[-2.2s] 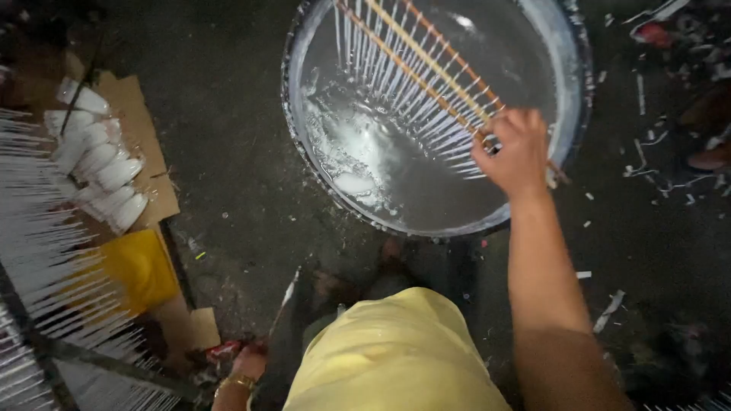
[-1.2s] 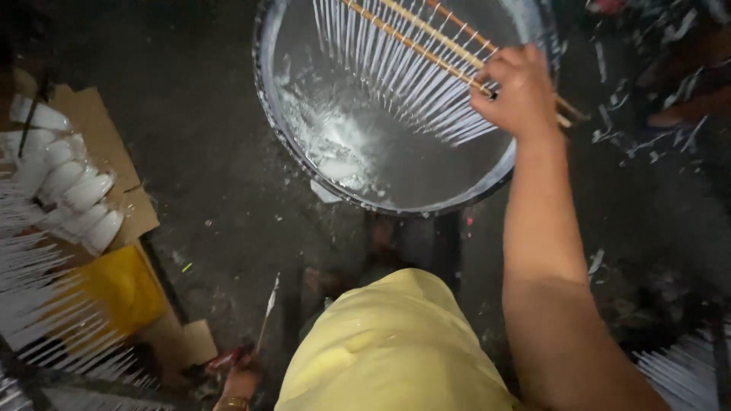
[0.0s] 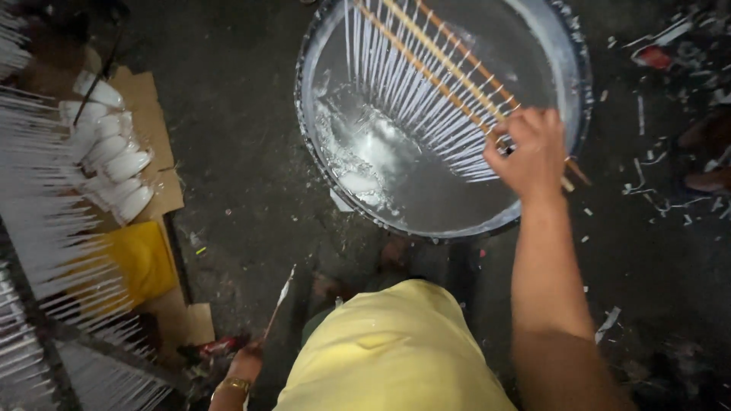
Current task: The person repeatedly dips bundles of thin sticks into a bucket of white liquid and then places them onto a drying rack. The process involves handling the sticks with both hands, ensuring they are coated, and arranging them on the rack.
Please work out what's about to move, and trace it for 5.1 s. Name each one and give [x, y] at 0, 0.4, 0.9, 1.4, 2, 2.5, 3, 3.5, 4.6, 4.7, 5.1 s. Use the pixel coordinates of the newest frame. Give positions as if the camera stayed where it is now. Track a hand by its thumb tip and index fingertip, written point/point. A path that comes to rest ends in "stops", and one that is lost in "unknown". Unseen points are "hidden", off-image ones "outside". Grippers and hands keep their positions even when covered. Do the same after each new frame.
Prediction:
three wooden rods with hanging white candles: [436, 82] [413, 90] [417, 109] [448, 99] [454, 72] outside outside outside outside outside outside
thin wax-coated stick: [280, 301] [289, 298] [272, 306] [247, 300] [261, 336] [172, 301] outside outside outside stops
left hand: [264, 350]/[269, 339] [270, 345]/[276, 342] [248, 354]/[258, 338] [237, 359]/[246, 335] [279, 406]/[272, 365] [187, 337]/[192, 329] outside outside outside outside outside
right hand: [496, 136]/[500, 132] [460, 153]/[465, 149] [479, 148]/[484, 149] [547, 134]/[553, 125] [579, 98]/[590, 79] unknown

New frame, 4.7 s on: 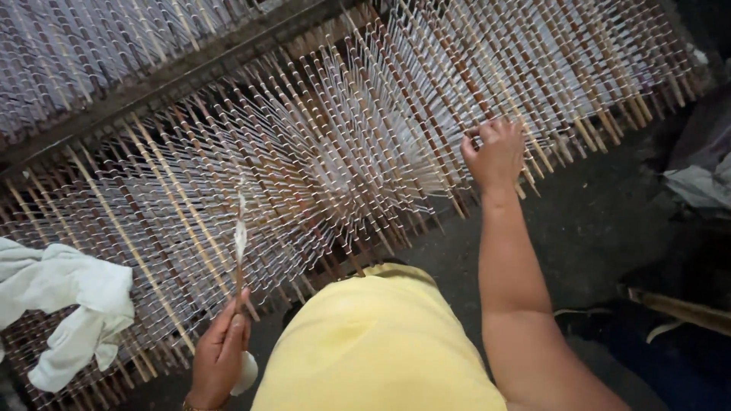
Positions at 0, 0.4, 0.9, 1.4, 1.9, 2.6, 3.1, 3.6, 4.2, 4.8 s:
three wooden rods with hanging white candles: [457, 78] [459, 86] [468, 91] [460, 99] [460, 99] [460, 99] hidden hidden hidden hidden
three wooden rods with thin white wicks: hidden hidden hidden hidden [424, 119] [416, 117] [435, 103] [481, 257] outside outside
thin wax-coated stick: [240, 243] [237, 244] [234, 247] [247, 247] [247, 246] [255, 245] [187, 249] [245, 279] outside outside
left hand: [239, 318]/[243, 289] [242, 315]/[247, 290] [241, 318]/[246, 293] [250, 314]/[255, 288] [248, 315]/[253, 289] [251, 315]/[256, 288] [186, 326]/[197, 296] [197, 334]/[221, 309] outside outside
right hand: [463, 138]/[474, 134] [459, 137]/[464, 132] [460, 134]/[466, 133] [452, 167]/[443, 160] [469, 171]/[458, 157] [420, 167]/[431, 162] [453, 165]/[466, 160] [589, 346]/[612, 336] outside outside

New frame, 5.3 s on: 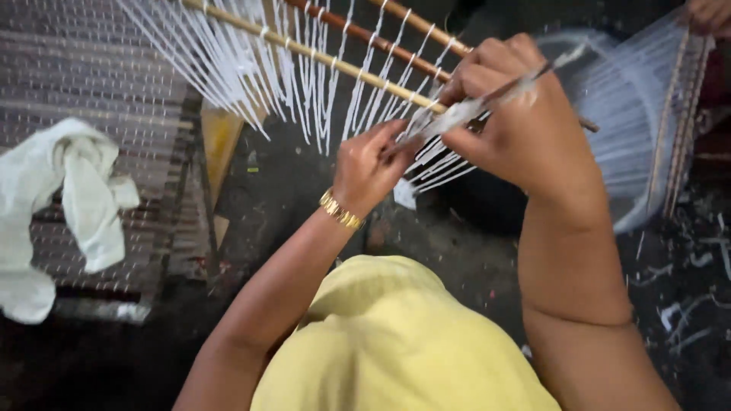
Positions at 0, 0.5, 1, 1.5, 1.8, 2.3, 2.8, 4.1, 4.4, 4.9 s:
three wooden rods with thin white wicks: [360, 69] [349, 177] [392, 194] [408, 213] [414, 215] [386, 209] [426, 216] [416, 217] [454, 243] [488, 242]
thin wax-coated stick: [474, 108] [353, 250] [390, 253] [411, 243] [364, 269] [348, 247] [365, 247] [299, 251] [377, 208] [399, 170]
left hand: [416, 143]/[408, 127] [333, 288]/[329, 267] [328, 309]/[335, 284] [364, 287]/[370, 263] [323, 302]/[326, 303] [295, 314]/[298, 289] [318, 301]/[323, 280] [324, 285]/[328, 276] [372, 227]/[367, 216] [363, 197]/[375, 184]
right hand: [449, 112]/[451, 105] [432, 212]/[437, 210] [445, 226]/[454, 225] [467, 243]/[477, 246] [479, 247]/[487, 253] [480, 270]/[485, 265] [513, 282]/[522, 278] [529, 309]/[536, 301] [586, 343]/[605, 337] [627, 349]/[654, 326]

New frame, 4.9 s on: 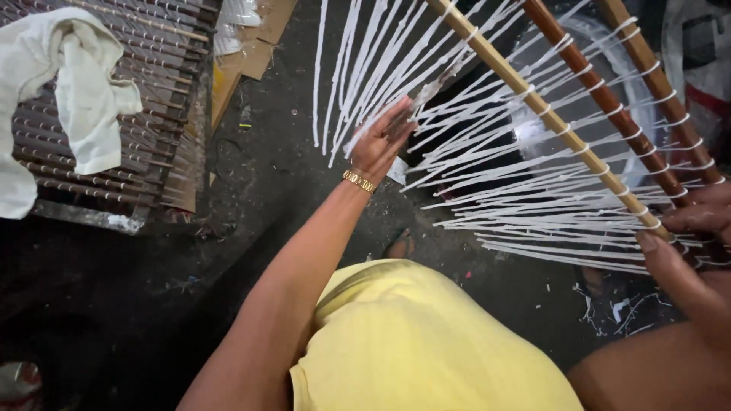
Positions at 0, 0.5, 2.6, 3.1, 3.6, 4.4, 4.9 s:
three wooden rods with thin white wicks: [537, 126] [542, 123] hidden hidden hidden [470, 137] [468, 130]
thin wax-coated stick: [429, 91] [420, 97] [476, 118] [472, 128] [362, 216] [514, 130] [475, 152]
left hand: [389, 118]/[403, 104] [408, 140]/[412, 114] [436, 145]/[434, 113] [428, 159]/[430, 141] [359, 202]/[361, 199] [464, 170]/[460, 168] [428, 160]/[438, 140]

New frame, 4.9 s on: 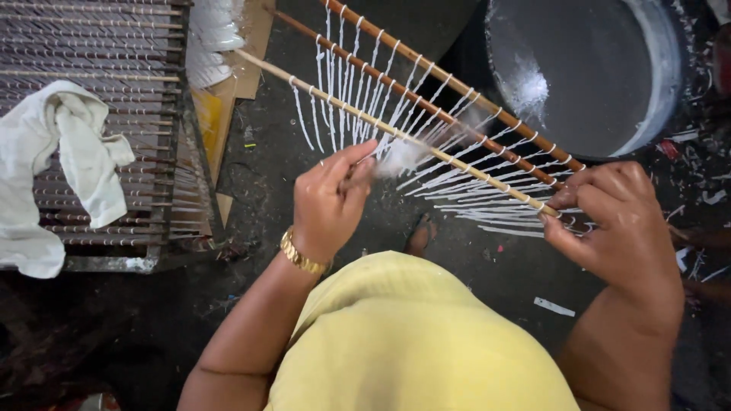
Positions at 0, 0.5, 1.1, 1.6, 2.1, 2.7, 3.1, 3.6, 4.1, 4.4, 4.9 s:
three wooden rods with thin white wicks: [423, 120] [411, 127] [400, 139] [396, 152] [401, 150] [467, 102] [692, 31] outside [641, 14] [584, 27] [559, 44]
thin wax-coated stick: [417, 148] [537, 165] [525, 151] [526, 120] [463, 72] [457, 31] outside [402, 149] [391, 167] [420, 159] [404, 160]
left hand: [371, 166]/[375, 145] [390, 175]/[415, 146] [403, 176]/[428, 141] [401, 159]/[421, 122] [364, 138]/[385, 98] [381, 104]/[420, 63] [421, 62]/[435, 42] [382, 180]/[381, 184] [383, 199]/[378, 206] [410, 187]/[409, 190] [407, 185]/[403, 192]
right hand: [549, 217]/[554, 207] [540, 213]/[548, 211] [515, 216]/[521, 216] [506, 220]/[513, 220] [510, 222]/[516, 218] [574, 197]/[581, 190] outside outside [668, 60]/[678, 58] [611, 87]/[616, 86] [580, 102]/[584, 100]

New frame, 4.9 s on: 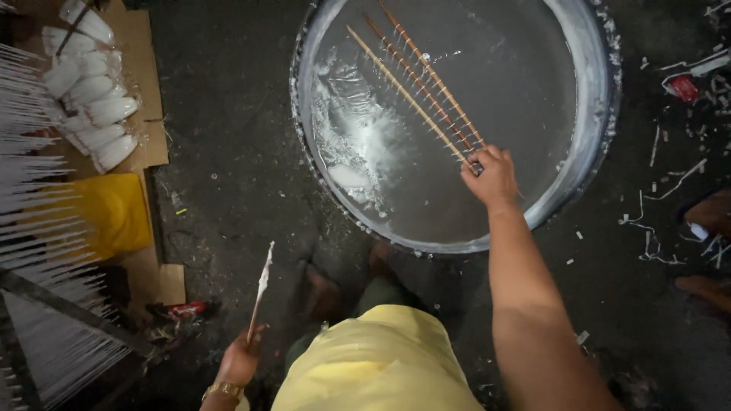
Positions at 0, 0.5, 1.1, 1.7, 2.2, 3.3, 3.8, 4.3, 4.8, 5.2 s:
three wooden rods with thin white wicks: [425, 91] [471, 87] [490, 85] [543, 90] [435, 97] [478, 75] [469, 94] [486, 95] [462, 89] [425, 91]
thin wax-coated stick: [262, 288] [313, 183] [444, 189] [435, 182] [388, 225] [384, 136] [408, 119] [399, 135] [350, 188] [325, 206]
left hand: [258, 331]/[265, 326] [282, 238]/[293, 221] [382, 231]/[393, 216] [390, 211]/[395, 211] [345, 263]/[348, 262] [335, 201]/[342, 185] [365, 174]/[370, 160] [365, 174]/[367, 168] [312, 229]/[317, 218] [291, 259]/[296, 245]
right hand: [465, 166]/[471, 161] [547, 167]/[566, 163] [556, 170]/[578, 167] [618, 192]/[637, 184] [485, 177]/[497, 174] [567, 174]/[584, 168] [564, 190]/[581, 181] [635, 209]/[647, 216] [537, 183]/[542, 180] [476, 168]/[484, 163]

